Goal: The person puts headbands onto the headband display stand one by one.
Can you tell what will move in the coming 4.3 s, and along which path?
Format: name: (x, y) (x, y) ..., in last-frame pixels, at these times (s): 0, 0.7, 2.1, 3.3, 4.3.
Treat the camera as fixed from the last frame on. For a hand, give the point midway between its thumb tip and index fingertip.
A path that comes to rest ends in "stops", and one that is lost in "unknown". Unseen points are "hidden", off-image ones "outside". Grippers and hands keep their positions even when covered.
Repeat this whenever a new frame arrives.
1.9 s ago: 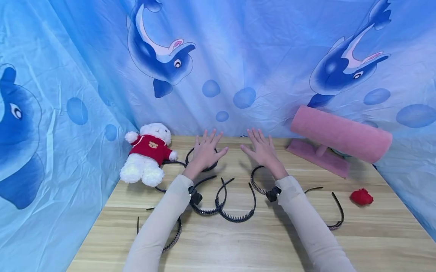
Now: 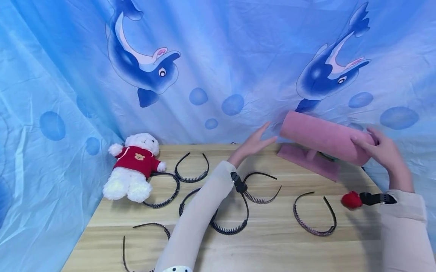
pink velvet headband display stand: (324, 139) (326, 140) (299, 135) (252, 134) (242, 131)
left hand: (272, 127) (279, 127) (262, 123) (221, 126) (211, 125)
right hand: (363, 131) (360, 135) (328, 127) (278, 123) (266, 120)

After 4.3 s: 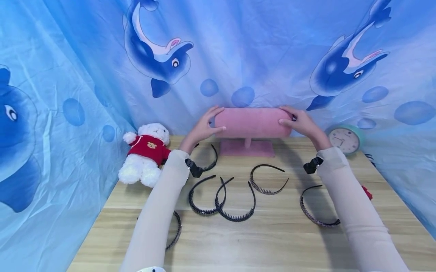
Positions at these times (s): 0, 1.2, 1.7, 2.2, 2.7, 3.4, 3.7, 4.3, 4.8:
sparkly purple toothed headband: (265, 191) (265, 191) (265, 191) (265, 191) (265, 191) (265, 191) (264, 190) (262, 187) (263, 176)
right hand: (277, 114) (276, 113) (277, 117) (269, 147) (260, 179) (260, 192) (259, 193) (259, 187) (264, 178)

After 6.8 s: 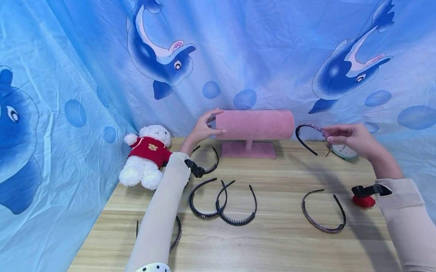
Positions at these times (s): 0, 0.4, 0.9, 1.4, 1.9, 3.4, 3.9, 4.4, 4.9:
sparkly purple toothed headband: (315, 128) (312, 123) (306, 120) (300, 117) (294, 120) (288, 123) (280, 124) (265, 123) (248, 123)
right hand: (325, 134) (319, 129) (309, 124) (302, 120) (295, 123) (284, 118) (277, 119) (261, 120) (243, 118)

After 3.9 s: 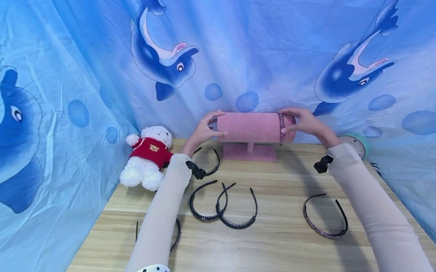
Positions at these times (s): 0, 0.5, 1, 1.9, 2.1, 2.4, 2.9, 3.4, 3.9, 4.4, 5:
sparkly purple toothed headband: (282, 126) (267, 125) (249, 125) (229, 125) stops
black toothed headband: (202, 218) (202, 218) (202, 218) (202, 218) (202, 218) (202, 218) (202, 218) (202, 218) (206, 216) (211, 210) (220, 188)
right hand: (278, 122) (262, 122) (244, 120) (223, 120) (223, 125) (223, 150) (221, 200) (218, 214) (220, 215) (224, 209) (230, 188)

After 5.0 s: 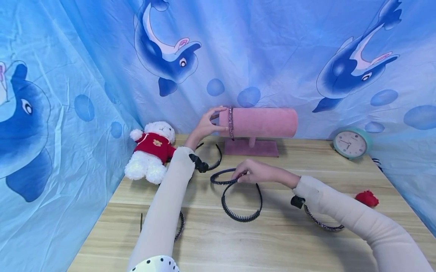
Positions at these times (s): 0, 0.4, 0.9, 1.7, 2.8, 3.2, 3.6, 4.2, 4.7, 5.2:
black toothed headband: (222, 182) (237, 166) (264, 151) (317, 130) (297, 119) (298, 119) (297, 120) (294, 120) (274, 120) (258, 121)
right hand: (232, 182) (243, 166) (272, 153) (324, 134) (297, 126) (297, 120) (295, 116) (291, 117) (271, 118) (255, 116)

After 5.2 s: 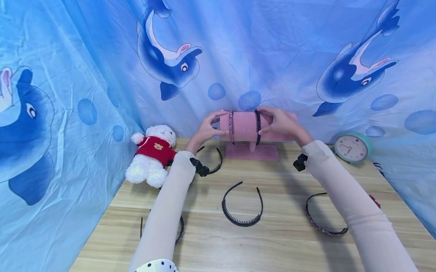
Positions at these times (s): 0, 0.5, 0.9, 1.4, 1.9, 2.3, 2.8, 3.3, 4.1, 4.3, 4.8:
black toothed headband: (259, 125) (252, 124) (247, 123) (239, 124) stops
black toothed headband: (243, 223) (243, 223) (243, 223) (243, 223) (243, 223) (243, 223) (243, 223) (243, 222) (253, 175) (270, 162) (308, 141)
right hand: (256, 120) (248, 118) (244, 119) (236, 120) (236, 124) (234, 164) (246, 217) (249, 224) (261, 176) (275, 164) (315, 143)

